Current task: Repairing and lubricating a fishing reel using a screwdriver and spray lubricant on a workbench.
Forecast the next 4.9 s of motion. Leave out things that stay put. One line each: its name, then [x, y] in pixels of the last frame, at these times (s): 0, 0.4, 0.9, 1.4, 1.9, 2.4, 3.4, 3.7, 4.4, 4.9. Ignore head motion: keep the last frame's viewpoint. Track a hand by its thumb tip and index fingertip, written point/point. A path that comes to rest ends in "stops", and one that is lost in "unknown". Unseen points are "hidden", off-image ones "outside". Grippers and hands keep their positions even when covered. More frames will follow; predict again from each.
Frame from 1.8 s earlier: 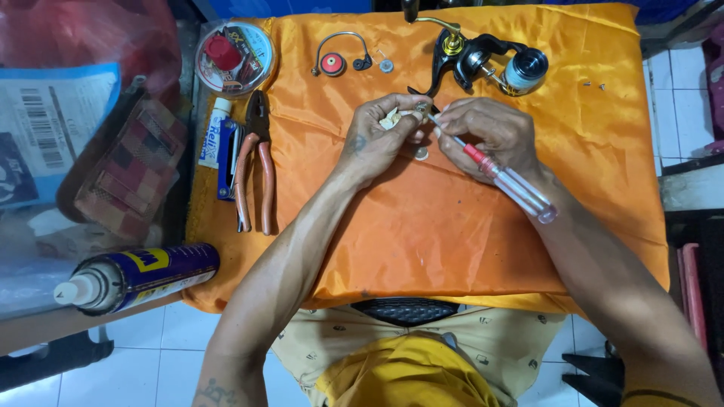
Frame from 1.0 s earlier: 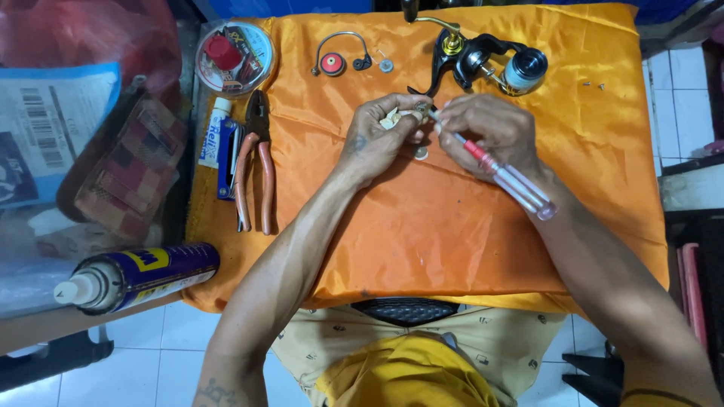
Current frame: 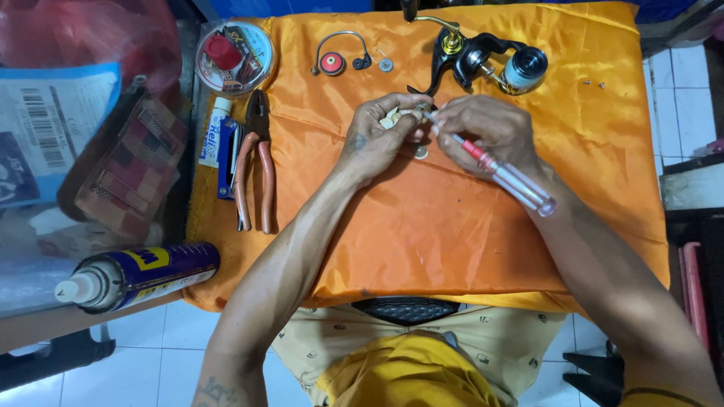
right hand: [438, 134]/[445, 133] [437, 134]/[443, 136] [446, 123]/[452, 120] [436, 134]/[445, 131] [433, 133]/[443, 128] [435, 132]/[445, 126] [436, 134]/[445, 131] [434, 133]/[443, 130] [433, 137]/[441, 135] [439, 128]/[448, 127]

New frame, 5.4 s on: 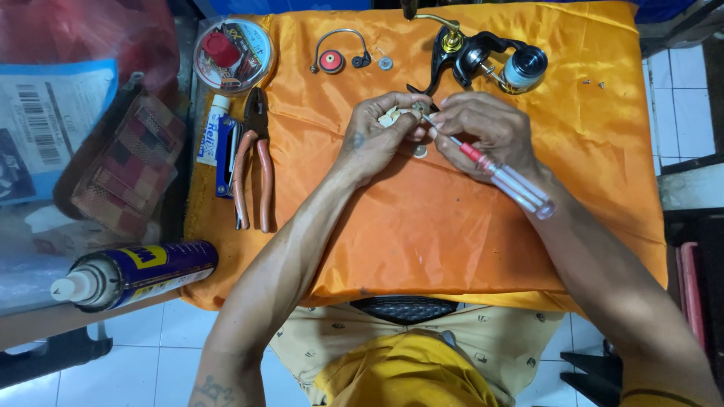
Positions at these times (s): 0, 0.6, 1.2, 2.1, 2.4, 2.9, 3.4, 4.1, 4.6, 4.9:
screwdriver with clear and red handle: [489, 165] [485, 168] [484, 170] [497, 161] [508, 151] stops
right hand: [435, 137]/[443, 134] [433, 136]/[442, 135] [433, 137]/[441, 136] [437, 130]/[450, 127] [441, 129]/[450, 122] [440, 132]/[448, 123] [445, 129]/[452, 117] [442, 139]/[446, 125] [444, 133]/[452, 119] [449, 136]/[455, 119]

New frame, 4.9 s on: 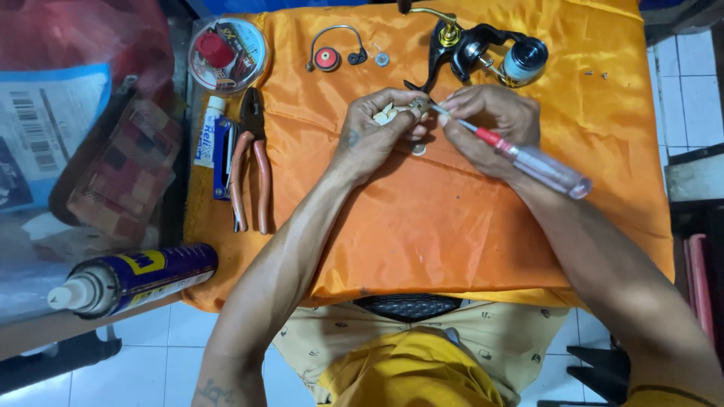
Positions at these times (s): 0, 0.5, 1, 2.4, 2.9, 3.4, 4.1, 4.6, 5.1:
screwdriver with clear and red handle: [509, 149] [499, 160] [504, 153] [500, 159] [503, 155] [496, 162] [497, 159] [501, 153] [513, 148]
right hand: [447, 132]/[452, 116] [436, 132]/[446, 126] [440, 128]/[451, 118] [436, 130]/[447, 125] [441, 123]/[452, 122] [431, 131]/[445, 130] [432, 131]/[445, 129] [441, 122]/[452, 119] [446, 122]/[454, 111]

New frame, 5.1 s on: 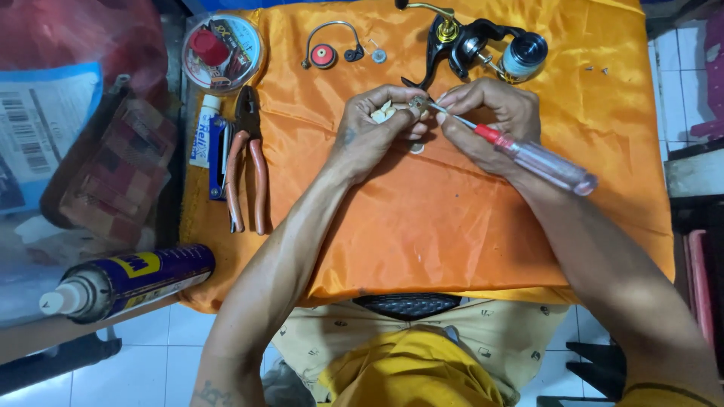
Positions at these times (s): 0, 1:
right hand: [444, 120]/[452, 109] [433, 130]/[444, 125]

